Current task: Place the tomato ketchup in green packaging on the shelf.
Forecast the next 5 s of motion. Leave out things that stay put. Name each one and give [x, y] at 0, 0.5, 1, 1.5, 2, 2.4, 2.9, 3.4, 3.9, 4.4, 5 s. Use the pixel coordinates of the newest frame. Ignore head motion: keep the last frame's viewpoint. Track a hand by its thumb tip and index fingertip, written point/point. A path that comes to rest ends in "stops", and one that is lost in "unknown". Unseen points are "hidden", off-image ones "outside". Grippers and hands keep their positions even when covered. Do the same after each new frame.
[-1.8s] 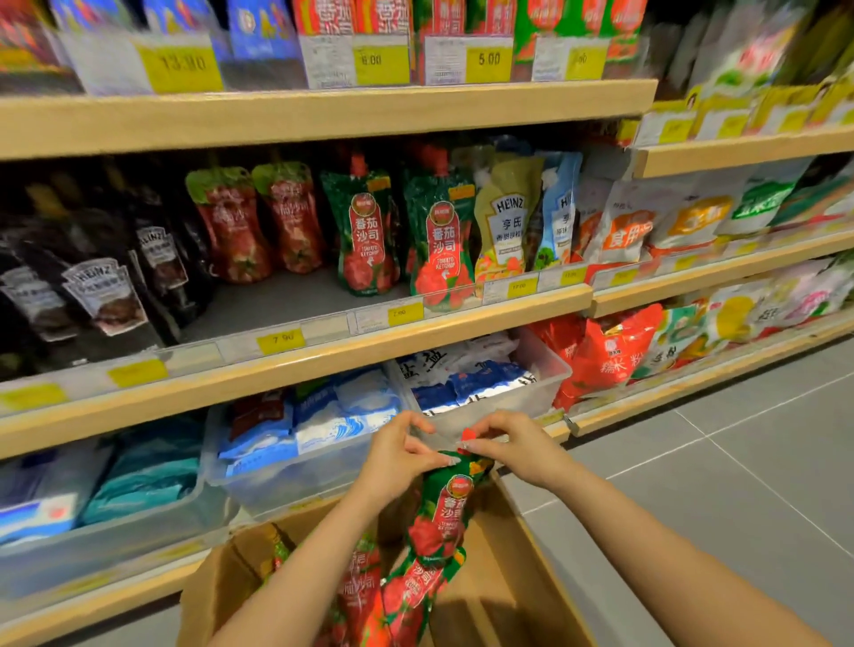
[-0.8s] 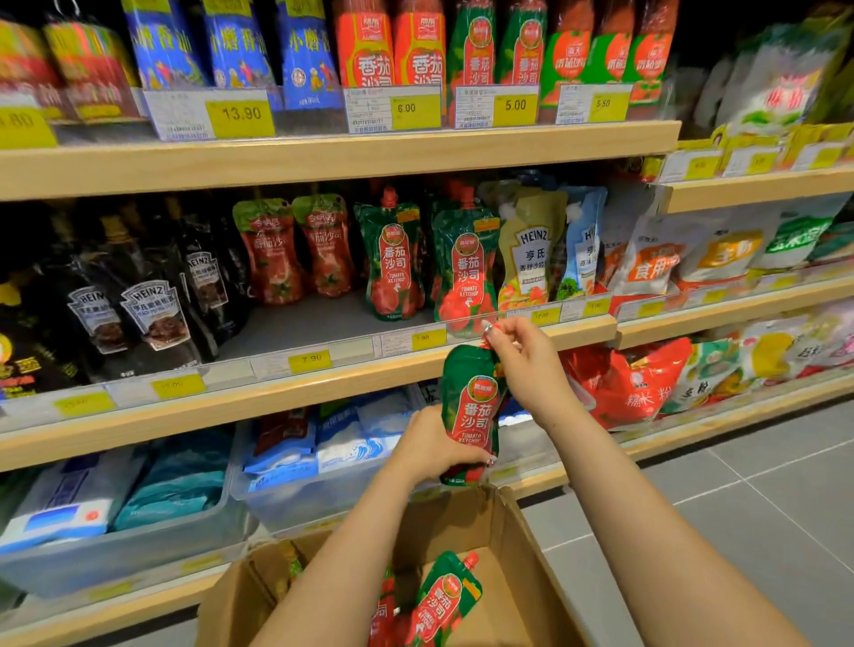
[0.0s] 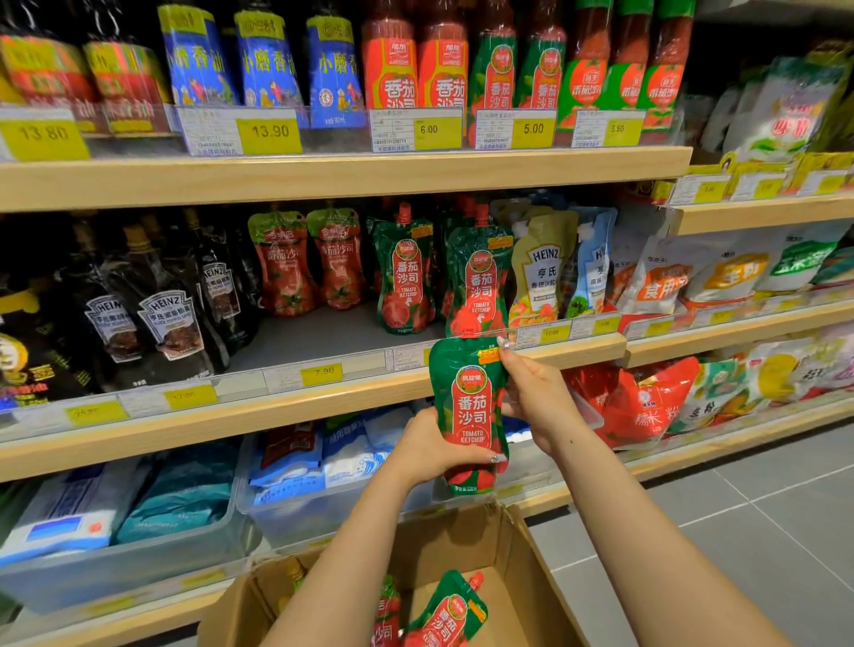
green ketchup pouch with red cap: [470, 410] [453, 332] [409, 283] [409, 288] [407, 280] [407, 277] stops
green ketchup pouch with red cap: [448, 615] [448, 615] [448, 615] [448, 615] [448, 615] [448, 615] [448, 615] [450, 605] [450, 608] [464, 575] [479, 473]
left hand: [502, 455]/[480, 417] [463, 376]/[450, 353] [423, 315]/[404, 301] [420, 334]/[394, 310] [414, 319]/[388, 297] [402, 335]/[380, 313] [454, 520]/[450, 501] [471, 636]/[441, 575] [463, 641]/[431, 587] [480, 596]/[451, 553] [500, 508]/[473, 451]
right hand: [494, 345]/[476, 362] [442, 344]/[444, 332] [402, 291]/[408, 281] [491, 315]/[483, 297] [514, 343]/[503, 332] [511, 341]/[498, 323] [521, 497]/[510, 465] [511, 571]/[514, 512] [520, 580]/[525, 520] [502, 556]/[511, 512] [483, 417]/[487, 423]

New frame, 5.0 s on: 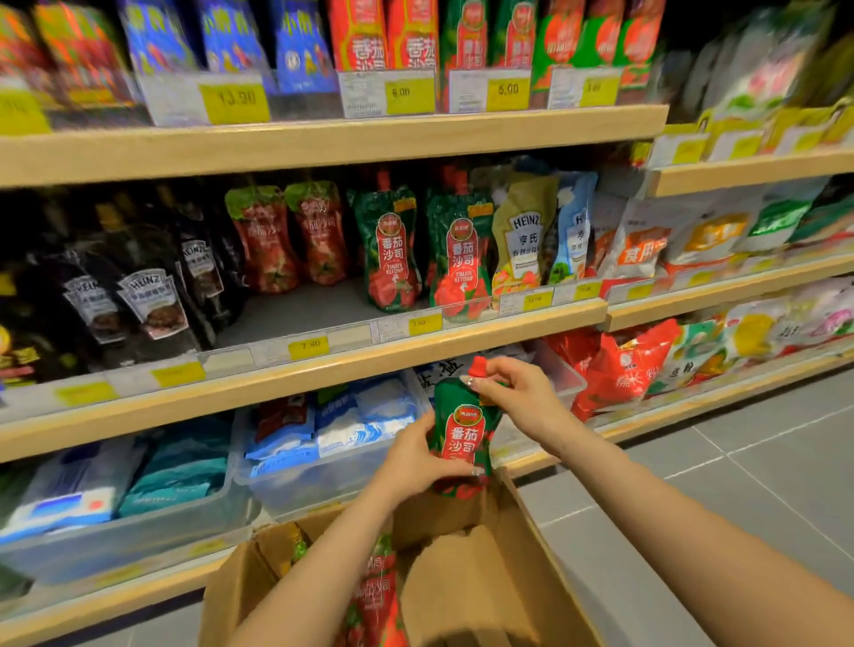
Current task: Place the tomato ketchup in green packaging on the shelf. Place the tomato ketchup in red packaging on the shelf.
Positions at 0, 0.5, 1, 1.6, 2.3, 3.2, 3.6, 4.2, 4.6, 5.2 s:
green ketchup pouch with red cap: [463, 431] [462, 424] [456, 386] [406, 258] stops
red ketchup pouch with light green top: [378, 587] [378, 587] [378, 587] [378, 587] [378, 587] [369, 596] [375, 600] [371, 474] [363, 408] [316, 260]
left hand: [485, 465]/[460, 414] [478, 459]/[461, 426] [468, 423]/[455, 394] [411, 292]/[391, 280] [392, 301]/[363, 273] [282, 567]/[263, 531] [281, 572]/[267, 539] [405, 495]/[389, 464] [402, 443]/[381, 412] [340, 301]/[319, 268]
right hand: [467, 380]/[471, 386] [460, 364]/[462, 358] [447, 406]/[450, 381] [395, 270]/[400, 250] [414, 297]/[435, 266] [363, 556]/[372, 527] [374, 549]/[391, 549] [368, 408]/[388, 413] [351, 345]/[376, 360] [304, 261]/[300, 233]

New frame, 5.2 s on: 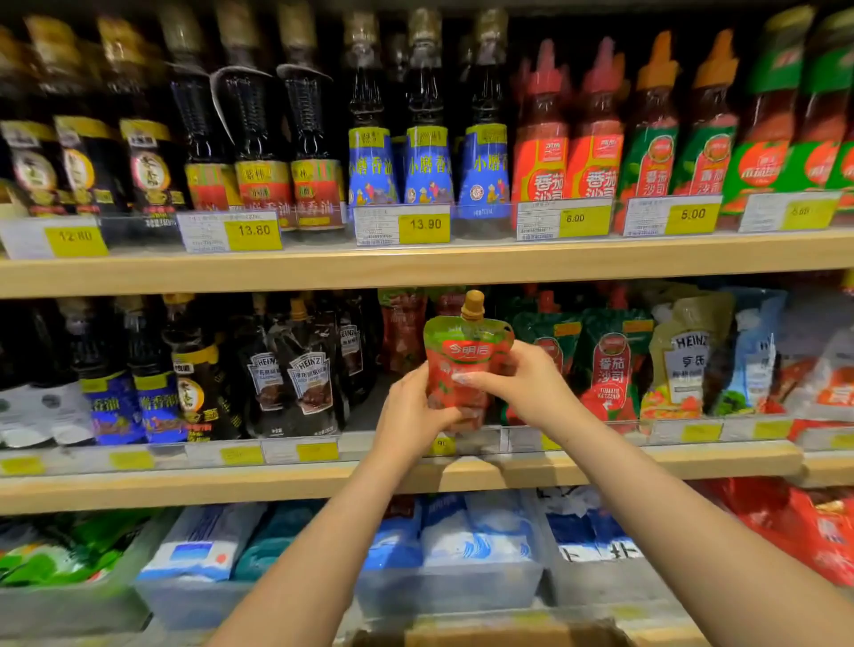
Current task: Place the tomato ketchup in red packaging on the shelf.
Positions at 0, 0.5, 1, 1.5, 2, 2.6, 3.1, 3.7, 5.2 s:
red ketchup pouch with light green top: [466, 370] [459, 354] [454, 366] [464, 356] stops
red ketchup pouch with light green top: outside outside outside outside outside outside outside outside [497, 527]
left hand: [479, 410]/[461, 372] [470, 387]/[447, 376] [465, 412]/[439, 387] [474, 391]/[446, 362] [470, 394]/[441, 371] [386, 579]/[380, 554] outside/[349, 632] outside/[368, 621] [521, 568]/[500, 523]
right hand: [456, 370]/[456, 343] [457, 349]/[456, 329] [467, 390]/[475, 360] [563, 428]/[560, 421] [566, 440]/[554, 416] [470, 610]/[459, 586] outside outside [503, 519]/[495, 500]

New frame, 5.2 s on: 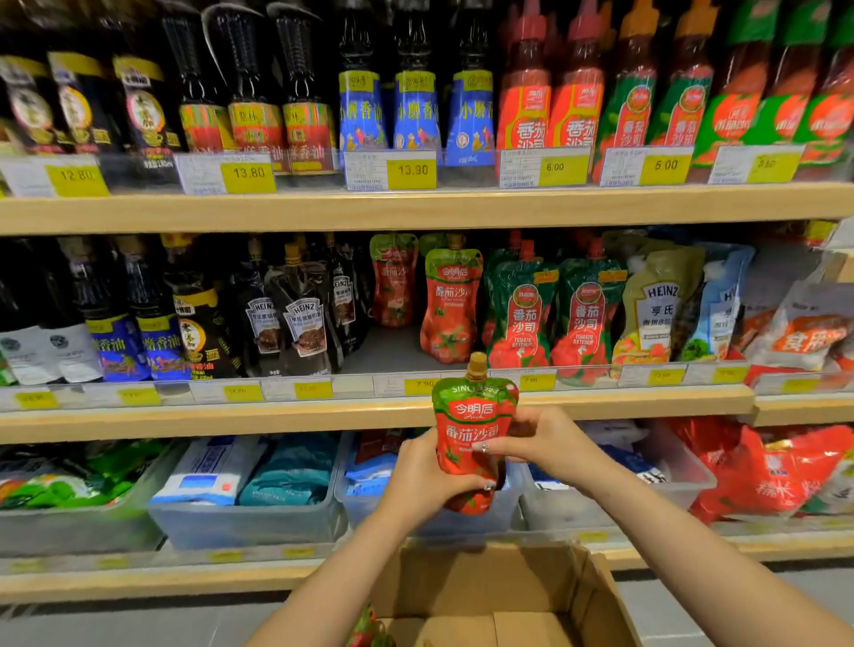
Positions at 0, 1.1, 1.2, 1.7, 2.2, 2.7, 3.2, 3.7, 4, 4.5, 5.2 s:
red ketchup pouch with light green top: [472, 440] [454, 322] [455, 319] [450, 307] stops
red ketchup pouch with light green top: outside outside outside outside outside outside outside outside outside [455, 533] [476, 485]
left hand: [494, 481]/[477, 444] [464, 355]/[437, 326] [464, 355]/[441, 324] [459, 342]/[433, 307] [441, 333]/[410, 313] [356, 609]/[347, 566] outside/[356, 587] outside/[356, 590] outside/[349, 589] [480, 576]/[454, 523] [491, 505]/[464, 468]
right hand: [478, 437]/[472, 422] [482, 328]/[487, 310] [522, 353]/[518, 339] [557, 386]/[549, 369] [552, 381]/[544, 353] [464, 593]/[457, 561] outside/[456, 623] outside [451, 614]/[458, 630] [477, 470]/[476, 479] [457, 438]/[459, 434]

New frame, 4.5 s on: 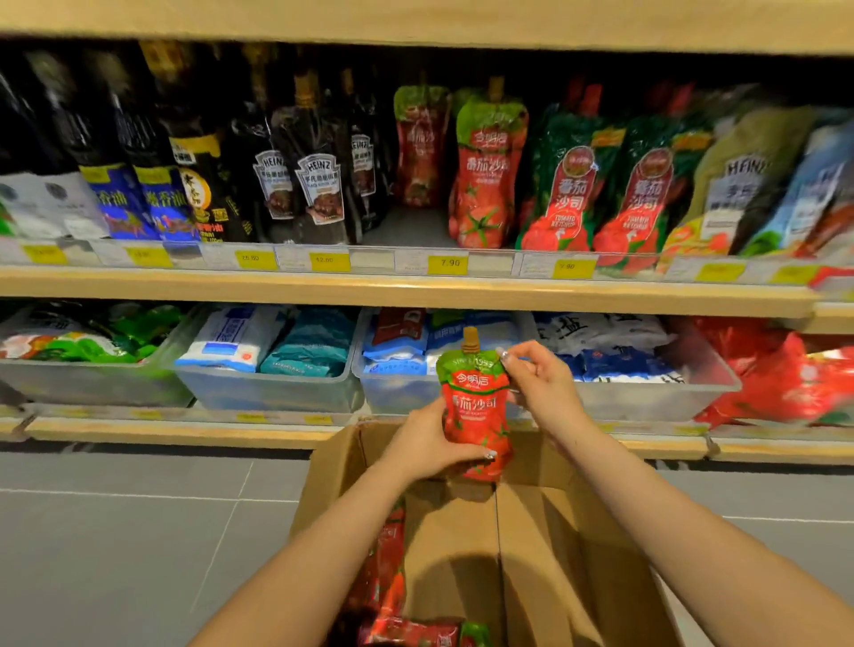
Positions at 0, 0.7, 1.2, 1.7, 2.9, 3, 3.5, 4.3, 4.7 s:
red ketchup pouch with light green top: [475, 411] [502, 366] [514, 192] [497, 183] [500, 191] stops
red ketchup pouch with light green top: [392, 547] [392, 547] [392, 547] [392, 547] [392, 547] [392, 547] [381, 543] [454, 402] [455, 344]
left hand: [495, 451]/[471, 405] [514, 389]/[487, 352] [515, 229]/[489, 197] [511, 216]/[474, 208] [356, 478]/[347, 436] [354, 476]/[352, 433] [351, 478]/[352, 437] [470, 446]/[457, 407] [468, 391]/[455, 358]
right hand: [502, 354]/[501, 363] [487, 316]/[490, 311] [513, 200]/[517, 176] [501, 181]/[504, 179] [408, 469]/[412, 460] [395, 472]/[403, 463] [401, 485]/[394, 490] [483, 356]/[484, 363] [464, 286]/[463, 305]

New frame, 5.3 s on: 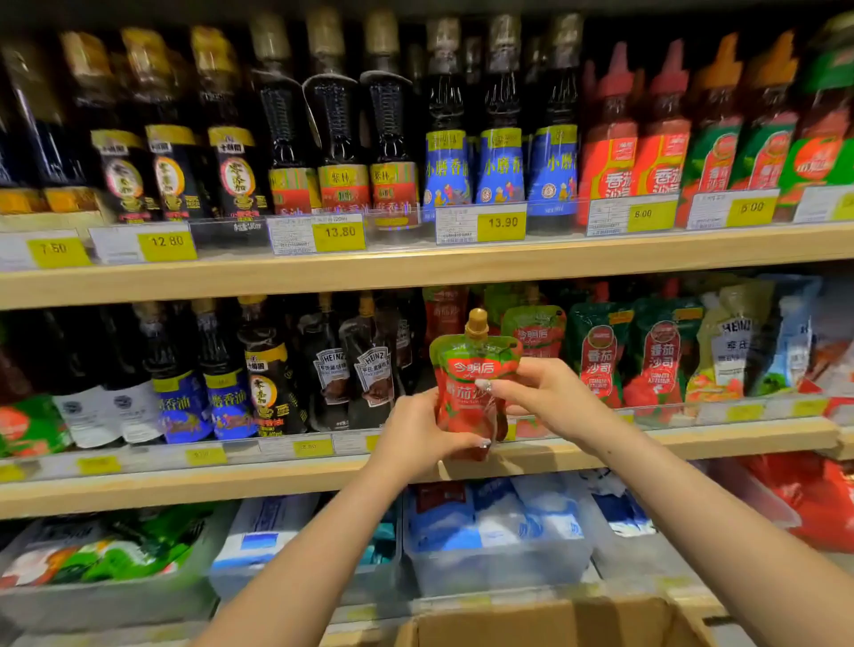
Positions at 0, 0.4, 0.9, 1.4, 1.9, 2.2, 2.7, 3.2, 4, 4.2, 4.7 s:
red ketchup pouch with light green top: [472, 391] [464, 357] [455, 360] [456, 360] [450, 347] [450, 347] [441, 342] stops
red ketchup pouch with light green top: outside outside outside outside outside outside outside outside outside outside [481, 586]
left hand: [486, 440]/[469, 404] [480, 391]/[461, 361] [475, 408]/[445, 378] [475, 398]/[440, 377] [463, 382]/[433, 359] [465, 386]/[429, 363] [453, 585]/[443, 543] outside/[423, 626] outside/[423, 630] outside/[417, 604] [503, 618]/[491, 564]
right hand: [481, 379]/[476, 377] [475, 353]/[464, 343] [470, 361]/[475, 357] [561, 409]/[549, 396] [574, 428]/[557, 407] [569, 413]/[556, 394] [510, 576]/[498, 557] outside outside outside [500, 511]/[508, 519]

